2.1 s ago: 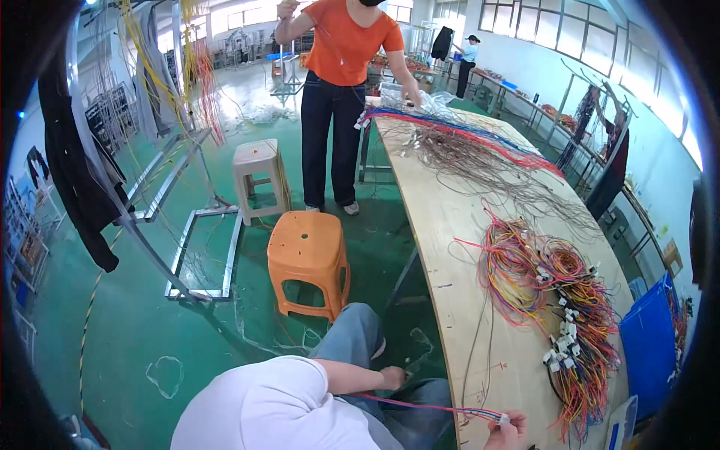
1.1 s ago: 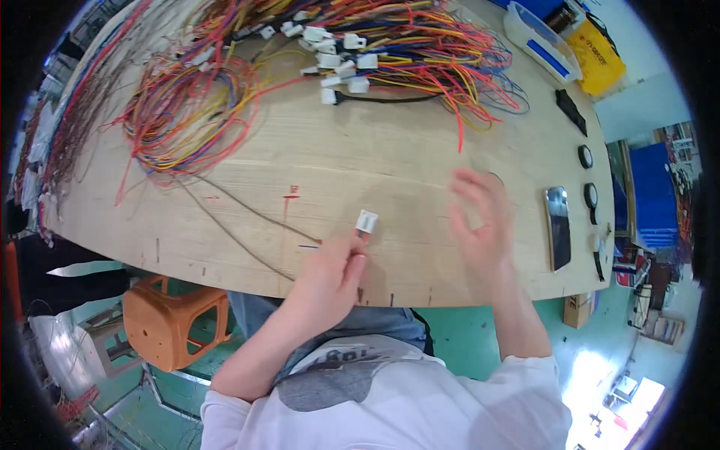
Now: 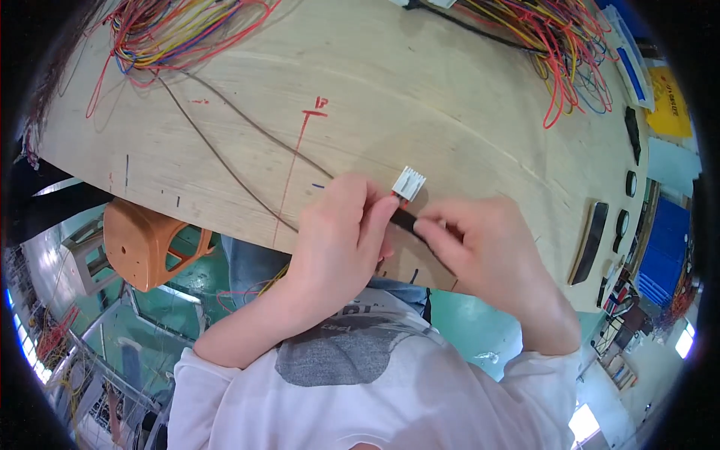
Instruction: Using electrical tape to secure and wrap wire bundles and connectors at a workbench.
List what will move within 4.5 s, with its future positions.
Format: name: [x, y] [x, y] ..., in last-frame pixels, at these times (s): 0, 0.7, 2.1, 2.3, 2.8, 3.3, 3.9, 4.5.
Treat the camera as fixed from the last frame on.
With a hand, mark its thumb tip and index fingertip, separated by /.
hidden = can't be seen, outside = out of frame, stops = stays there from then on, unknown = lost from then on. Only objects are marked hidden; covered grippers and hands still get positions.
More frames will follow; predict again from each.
multicolored wire harness with white connectors: [399, 202] [404, 194] [414, 189] [407, 217] [372, 280] [349, 279] [333, 293] [333, 314]
black electrical tape roll: [450, 236] [450, 243] [451, 233] [450, 245] [423, 258] [392, 238] [352, 214] [319, 234]
left hand: [390, 209]/[381, 216] [390, 189]/[376, 196] [400, 178]/[385, 181] [399, 191]/[384, 197] [385, 234]/[369, 235] [383, 278]/[354, 253] [359, 284]/[306, 204] [280, 372]/[320, 286]
right hand: [430, 232]/[436, 221] [424, 196]/[430, 213] [436, 191]/[433, 198] [442, 215]/[438, 222] [409, 245]/[408, 224] [386, 245]/[384, 238] [358, 306]/[364, 289] [377, 330]/[379, 313]

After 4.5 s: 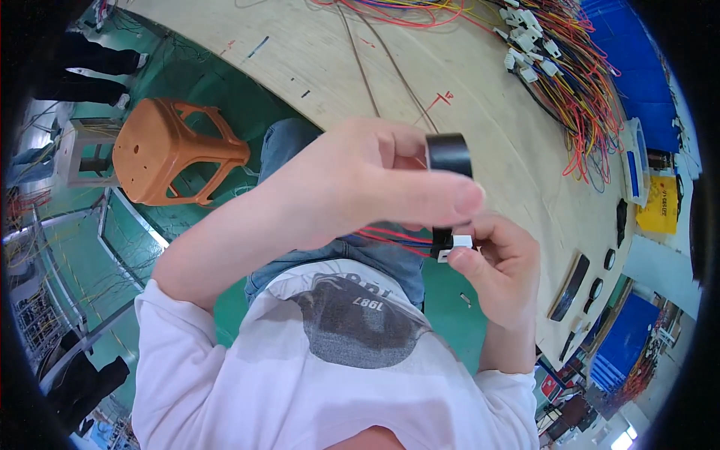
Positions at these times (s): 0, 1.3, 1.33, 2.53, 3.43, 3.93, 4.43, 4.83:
multicolored wire harness with white connectors: [414, 240] [445, 212] [444, 211] [430, 228] [458, 247] [444, 236] [411, 228] [412, 225]
black electrical tape roll: [449, 161] [422, 188] [425, 191] [439, 277] [428, 247] [413, 207] [401, 178] [430, 192]
left hand: [468, 197]/[451, 188] [433, 279]/[447, 251] [433, 271]/[445, 250] [445, 263]/[430, 231] [436, 290]/[456, 216] [435, 255]/[445, 214] [407, 188]/[422, 183] [441, 237]/[430, 162]
right hand: [452, 258]/[456, 244] [467, 208]/[466, 209] [467, 211]/[467, 212] [482, 233]/[480, 222] [482, 238]/[474, 238] [450, 235]/[465, 224] [451, 227]/[467, 231] [462, 211]/[469, 210]

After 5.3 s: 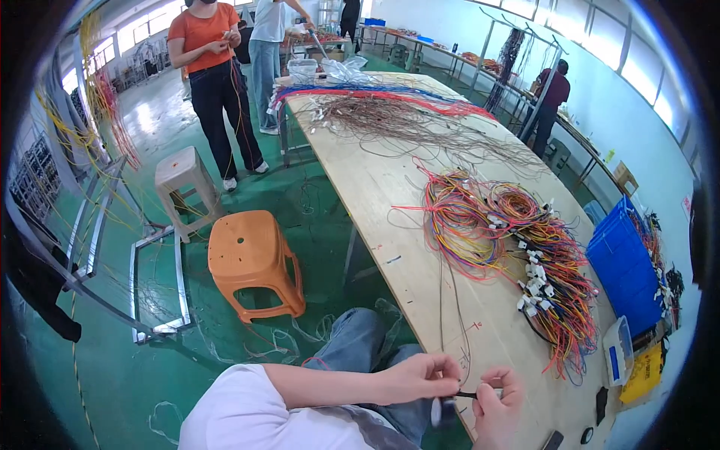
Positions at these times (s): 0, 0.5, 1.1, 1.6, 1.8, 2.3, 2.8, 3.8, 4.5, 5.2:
multicolored wire harness with white connectors: [464, 395] [432, 382] [467, 382] [465, 387] [461, 383] [480, 384] [445, 379] [467, 378] [466, 384] [484, 376]
black electrical tape roll: [442, 412] [450, 376] [460, 393] [442, 351] [445, 355] [454, 365] [465, 375] [459, 357] [456, 375] [454, 392]
left hand: [454, 392]/[459, 386] [445, 393]/[455, 362] [452, 394]/[465, 368] [453, 359]/[461, 352] [455, 391]/[454, 381] [454, 388]/[473, 364] [453, 393]/[466, 362] [459, 361]/[466, 353] [459, 391]/[452, 384] [443, 395]/[469, 371]
right hand: [483, 381]/[488, 375] [455, 384]/[462, 382] [488, 375]/[489, 379] [495, 383]/[496, 386] [497, 374]/[500, 376] [459, 385]/[468, 378] [477, 381]/[481, 380] [497, 377]/[497, 376] [500, 377]/[502, 376] [470, 374]/[476, 371]

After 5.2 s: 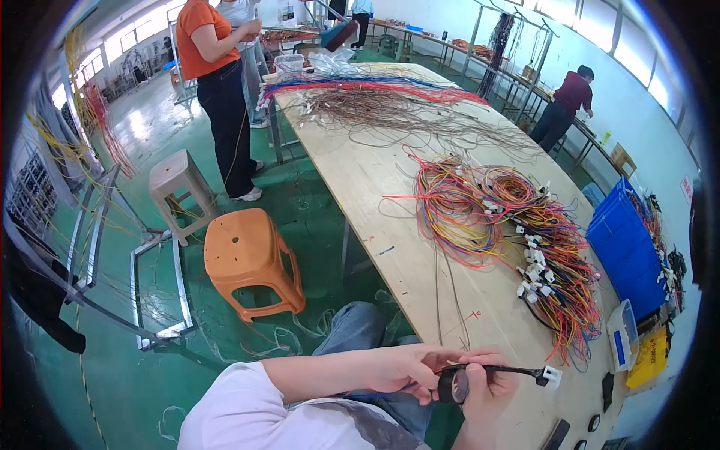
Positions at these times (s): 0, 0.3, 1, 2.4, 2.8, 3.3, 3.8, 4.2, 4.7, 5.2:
multicolored wire harness with white connectors: [484, 368] [481, 364] [465, 365] [418, 389] [432, 363] [425, 355] [430, 363] [425, 361] [442, 363] [441, 351]
black electrical tape roll: [453, 385] [454, 373] [456, 344] [428, 396] [443, 375] [432, 351] [433, 322] [421, 316] [432, 343] [438, 340]
left hand: [442, 389]/[470, 362] [456, 391]/[464, 380] [462, 365]/[459, 334] [404, 388]/[407, 391] [419, 360]/[425, 365] [411, 358]/[413, 324] [426, 352]/[427, 309] [422, 333]/[421, 311] [417, 419]/[426, 376] [439, 363]/[427, 316]
right hand: [470, 367]/[476, 363] [463, 366]/[468, 363] [483, 363]/[488, 364] [420, 417]/[422, 423] [431, 387]/[426, 379] [452, 360]/[450, 352] [458, 362]/[456, 354] [464, 363]/[460, 357] [476, 353]/[472, 349] [474, 349]/[472, 344]

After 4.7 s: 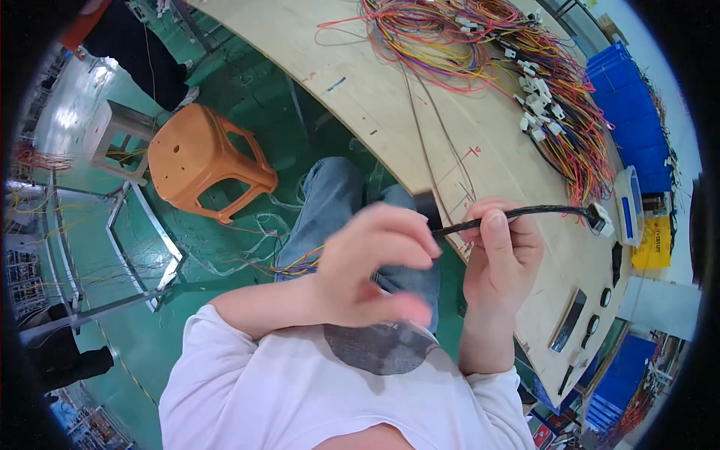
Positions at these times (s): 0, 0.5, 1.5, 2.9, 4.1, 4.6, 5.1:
multicolored wire harness with white connectors: [446, 231] [440, 211] [476, 249] [273, 246] [221, 246] [237, 227] [213, 228]
black electrical tape roll: [425, 210] [427, 194] [468, 261] hidden [531, 228] stops
left hand: [424, 325]/[426, 260] [440, 227]/[410, 160] [463, 259]/[463, 257] [271, 196]/[273, 201] [222, 282]/[237, 308] [247, 264]/[258, 288] [227, 262]/[257, 257]
right hand: [493, 215]/[486, 206] [490, 209]/[486, 200] [513, 226]/[507, 231] [413, 310]/[412, 316] [430, 212]/[403, 193] [362, 112]/[328, 117] [585, 137]/[399, 84]

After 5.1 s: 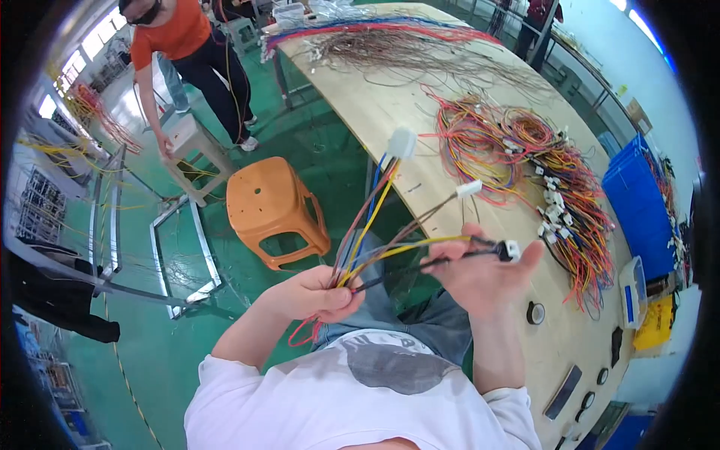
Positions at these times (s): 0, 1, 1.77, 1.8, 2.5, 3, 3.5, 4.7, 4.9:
multicolored wire harness with white connectors: [351, 270] [381, 299] [385, 299] [385, 300] [385, 310] [385, 311] [393, 311] [388, 300] [386, 306]
black electrical tape roll: [536, 313] [536, 313] [536, 313] [536, 313] [536, 313] [536, 313] [536, 313] [394, 314] [391, 318]
left hand: [344, 293]/[358, 297] [372, 316]/[364, 320] [375, 278]/[380, 271] [377, 281]/[379, 272] [378, 299]/[377, 278] [375, 307]/[388, 291] [378, 311]/[380, 308] [379, 310]/[375, 309] [377, 315]/[375, 316]
right hand: [552, 247]/[467, 224] [403, 287]/[400, 285] [402, 308]/[401, 296] [401, 308]/[400, 296] [405, 315]/[399, 320] [403, 317]/[401, 317] [420, 332]/[428, 307] [392, 328]/[398, 327] [390, 325]/[397, 328]

